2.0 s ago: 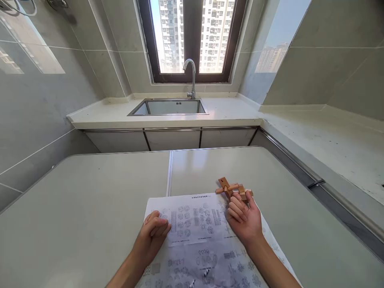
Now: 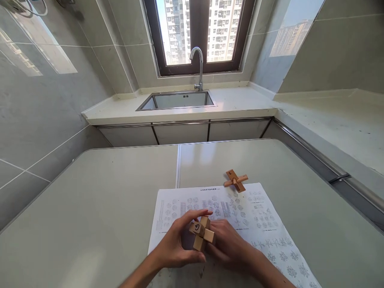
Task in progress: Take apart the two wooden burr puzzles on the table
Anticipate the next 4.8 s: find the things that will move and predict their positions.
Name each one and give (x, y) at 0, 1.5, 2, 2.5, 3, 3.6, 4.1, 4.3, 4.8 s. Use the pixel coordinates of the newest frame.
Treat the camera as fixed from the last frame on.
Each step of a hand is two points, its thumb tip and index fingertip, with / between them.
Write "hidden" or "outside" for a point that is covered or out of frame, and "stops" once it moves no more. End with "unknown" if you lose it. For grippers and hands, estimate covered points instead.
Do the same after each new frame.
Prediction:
light wooden burr puzzle: (202, 233) (197, 221) (197, 221) (197, 220) (199, 223) (205, 211) (207, 209) (205, 210) (201, 215)
left hand: (207, 268)/(208, 212) (208, 242)/(200, 210) (208, 240)/(200, 208) (207, 241)/(201, 208) (210, 241)/(204, 210) (203, 234)/(203, 209) (194, 221)/(198, 201) (201, 224)/(197, 202) (199, 222)/(204, 217)
right hand: (201, 241)/(208, 250) (201, 225)/(201, 225) (202, 226)/(199, 225) (204, 227)/(200, 224) (204, 229)/(197, 224) (209, 214)/(211, 222) (209, 211)/(216, 221) (208, 212)/(212, 221) (203, 218)/(204, 223)

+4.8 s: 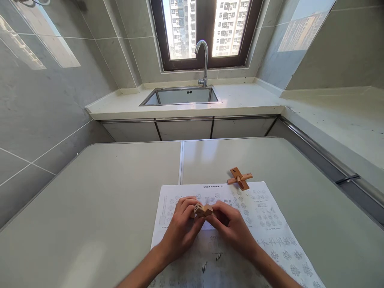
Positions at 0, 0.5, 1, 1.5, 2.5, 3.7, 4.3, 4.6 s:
light wooden burr puzzle: (203, 210) (205, 210) (205, 211) (207, 216) (188, 206) (196, 211) stops
left hand: (202, 217)/(206, 213) (204, 221)/(204, 224) (204, 221)/(205, 225) (205, 223)/(207, 221) (189, 210)/(176, 219) (201, 222)/(196, 197) stops
right hand: (206, 214)/(207, 219) (207, 214)/(209, 219) (209, 218)/(213, 225) (211, 217)/(225, 241) (210, 217)/(214, 224) (205, 221)/(207, 218) (207, 218)/(207, 216) (208, 214)/(211, 220)

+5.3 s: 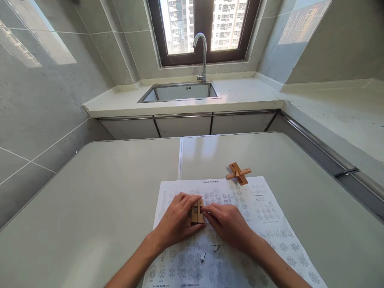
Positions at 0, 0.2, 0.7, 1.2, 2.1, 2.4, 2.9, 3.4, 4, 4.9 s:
light wooden burr puzzle: (196, 212) (194, 208) (167, 188) (163, 188) stops
left hand: (200, 223)/(204, 200) (199, 217)/(200, 197) (173, 187)/(165, 177) (197, 218)/(204, 219) (196, 216)/(200, 217) stops
right hand: (207, 212)/(202, 214) (207, 213)/(201, 206) (207, 213)/(202, 208) (208, 212)/(202, 212) (208, 212)/(202, 213) (208, 212)/(202, 213) (208, 212)/(202, 212) (208, 211)/(202, 212) (209, 212)/(202, 213) (209, 208)/(205, 211)

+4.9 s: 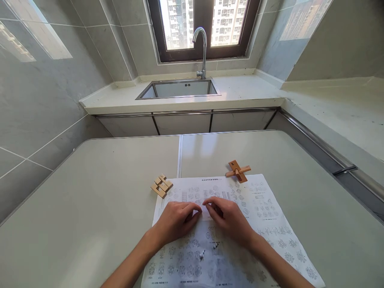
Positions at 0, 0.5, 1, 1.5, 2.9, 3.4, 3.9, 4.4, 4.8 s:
reddish-brown wooden cross puzzle: (238, 171) (238, 171) (238, 170) (233, 170) (203, 213) (200, 210) (199, 211) (199, 213) (199, 216)
left hand: (195, 213)/(200, 213) (195, 214)/(200, 215) (196, 214)/(200, 215) (197, 213)/(200, 215) (205, 239)/(201, 191) (200, 227)/(203, 193) (197, 225)/(200, 194) (198, 226)/(201, 196) (200, 232)/(201, 198)
right hand: (208, 206)/(204, 208) (220, 191)/(226, 179) (226, 187)/(237, 170) (227, 186)/(233, 171) (210, 208)/(221, 219) (208, 203)/(211, 206) (208, 206)/(210, 208) (209, 206)/(210, 209) (208, 209)/(210, 211)

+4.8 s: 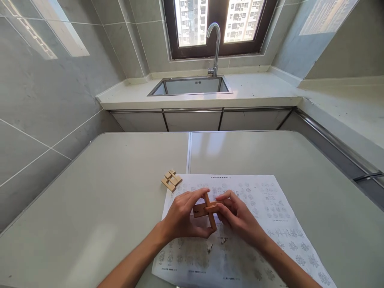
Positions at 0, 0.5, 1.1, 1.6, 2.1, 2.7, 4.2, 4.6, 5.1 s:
reddish-brown wooden cross puzzle: (208, 209) (211, 209) (210, 195) (221, 181) (221, 186) (224, 190) (213, 201) (215, 204) (218, 206)
flat reddish-brown wooden puzzle piece: hidden hidden (211, 201) (204, 192) (201, 193) (200, 194) (197, 184) stops
left hand: (208, 224)/(211, 192) (207, 223)/(213, 191) (210, 211)/(213, 206) (204, 199)/(206, 195) (201, 195)/(202, 189) (200, 194)/(201, 191) (207, 205)/(211, 196) (207, 204)/(209, 197) (207, 208)/(212, 200)
right hand: (218, 203)/(219, 206) (217, 198)/(217, 208) (219, 192)/(218, 199) (226, 185)/(221, 194) (229, 185)/(228, 195) (230, 185)/(224, 196) (217, 196)/(221, 206) (223, 197)/(210, 195) (220, 198)/(213, 199)

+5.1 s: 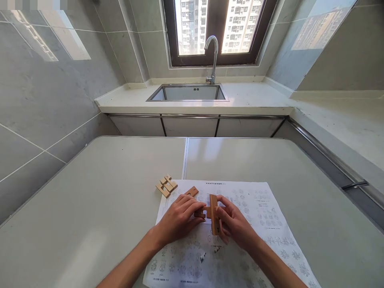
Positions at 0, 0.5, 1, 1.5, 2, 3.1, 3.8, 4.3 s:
left hand: (202, 215)/(207, 207) (201, 214)/(206, 207) (202, 214)/(206, 210) (202, 214)/(206, 209) (201, 215)/(205, 210) (198, 207)/(193, 211) (197, 207)/(197, 208) (197, 209)/(200, 205)
right hand: (214, 206)/(208, 206) (214, 204)/(207, 205) (214, 207)/(206, 207) (214, 205)/(209, 205) (217, 206)/(212, 204) (216, 206)/(213, 196) (213, 209)/(211, 199) (216, 207)/(213, 200)

